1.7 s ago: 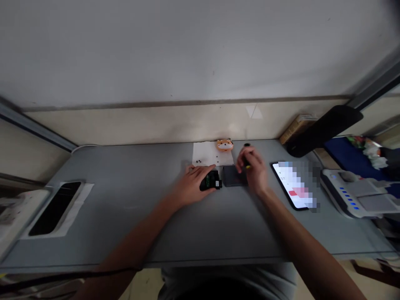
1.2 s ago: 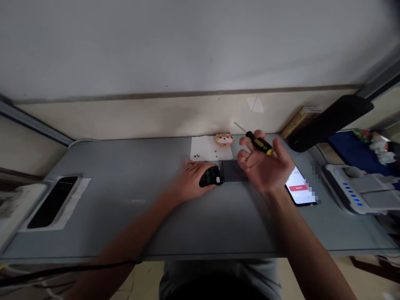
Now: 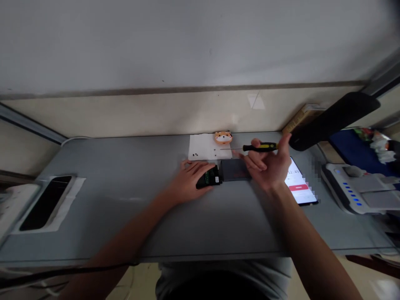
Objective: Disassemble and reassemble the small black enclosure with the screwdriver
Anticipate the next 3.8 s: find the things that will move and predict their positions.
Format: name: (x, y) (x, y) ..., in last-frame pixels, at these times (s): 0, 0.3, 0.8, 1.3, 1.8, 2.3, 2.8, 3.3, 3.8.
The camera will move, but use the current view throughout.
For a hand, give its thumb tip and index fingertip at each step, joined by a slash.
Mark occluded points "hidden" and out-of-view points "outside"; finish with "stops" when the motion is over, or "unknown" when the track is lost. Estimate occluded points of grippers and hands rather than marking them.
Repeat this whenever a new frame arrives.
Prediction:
black and yellow screwdriver: (257, 148) (240, 154) (236, 155) (239, 152) (241, 156) (242, 155) (239, 160) stops
left hand: (212, 185)/(213, 168) (212, 185)/(213, 168) (210, 183)/(213, 167) (210, 183)/(215, 167) (206, 172)/(207, 164) (205, 169)/(206, 171) (204, 171)/(206, 173) (207, 175)/(209, 177) (211, 185)/(212, 165)
right hand: (288, 131)/(255, 150) (264, 136)/(239, 157) (252, 139)/(233, 157) (260, 136)/(239, 154) (258, 134)/(245, 158) (260, 134)/(247, 159) (255, 136)/(242, 162) (244, 148)/(241, 157) (237, 152)/(237, 157)

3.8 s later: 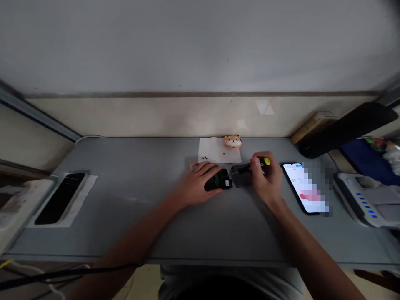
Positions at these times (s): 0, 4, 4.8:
left hand: (221, 188)/(223, 169) (84, 185)/(60, 178) unknown

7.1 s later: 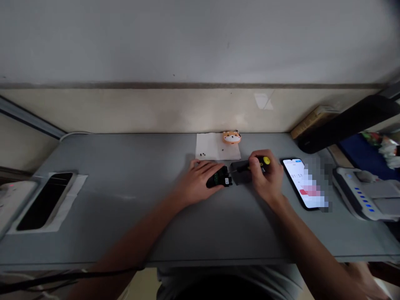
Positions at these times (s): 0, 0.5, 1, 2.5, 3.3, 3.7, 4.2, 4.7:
black and yellow screwdriver: (251, 165) (248, 164) (242, 155) (242, 152) (243, 154) (242, 153) (243, 153) (245, 152)
left hand: (221, 184)/(224, 167) (222, 184)/(224, 168) (219, 184)/(222, 171) (221, 182)/(221, 173) (221, 183)/(223, 171) (220, 181)/(220, 176) stops
right hand: (248, 156)/(248, 161) (244, 155)/(246, 163) (235, 141)/(235, 146) (253, 136)/(242, 146) (247, 143)/(245, 150) (254, 139)/(243, 146) (253, 138)/(242, 147) (261, 136)/(242, 147)

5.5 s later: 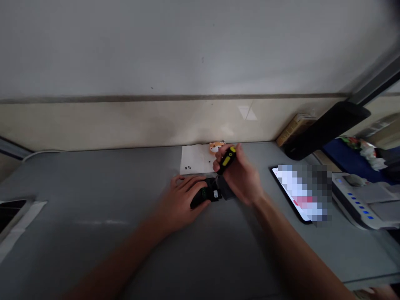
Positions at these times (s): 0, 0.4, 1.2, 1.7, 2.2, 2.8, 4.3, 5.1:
left hand: (207, 198)/(208, 188) (206, 198)/(208, 189) (207, 197)/(209, 189) (207, 197)/(209, 190) (207, 197)/(208, 183) (207, 197)/(209, 189) (205, 198)/(207, 185) (194, 185)/(197, 176)
right hand: (241, 141)/(225, 155) (240, 141)/(226, 155) (233, 149)/(235, 158) (236, 145)/(232, 159) (239, 143)/(224, 162) (230, 149)/(230, 158) (222, 154)/(224, 161) (226, 153)/(226, 160)

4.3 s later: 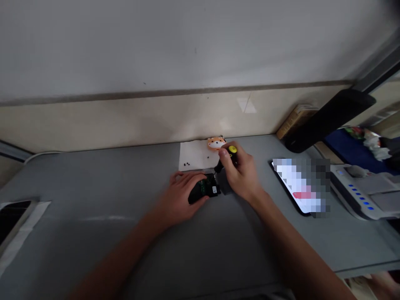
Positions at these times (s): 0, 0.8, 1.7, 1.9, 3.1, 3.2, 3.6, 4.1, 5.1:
left hand: (204, 194)/(206, 181) (192, 181)/(196, 172) (187, 181)/(191, 182) (186, 182)/(190, 183) (207, 193)/(208, 178) (208, 193)/(208, 178) (208, 193)/(209, 179) (203, 183)/(203, 186) (210, 198)/(208, 175)
right hand: (219, 150)/(221, 157) (222, 149)/(223, 156) (230, 145)/(225, 154) (230, 145)/(224, 153) (229, 149)/(226, 156) (229, 149)/(226, 156) (231, 147)/(227, 157) (240, 143)/(231, 155) (225, 151)/(224, 159)

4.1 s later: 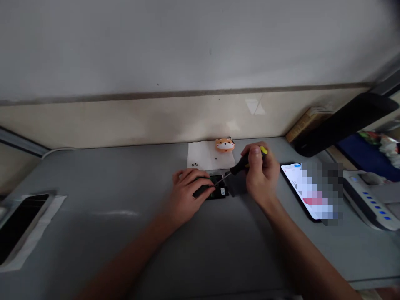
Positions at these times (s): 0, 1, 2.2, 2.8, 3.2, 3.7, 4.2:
black and yellow screwdriver: (241, 164) (236, 167) (233, 169) (234, 165) (239, 159) stops
left hand: (211, 184)/(212, 187) (218, 199)/(216, 176) (216, 195)/(216, 180) (216, 195)/(215, 186) (216, 194)/(215, 187) stops
right hand: (254, 146)/(243, 158) (237, 154)/(235, 161) (224, 163)/(228, 168) (232, 153)/(230, 164) (251, 141)/(235, 158) (252, 142)/(233, 152) (257, 137)/(236, 149)

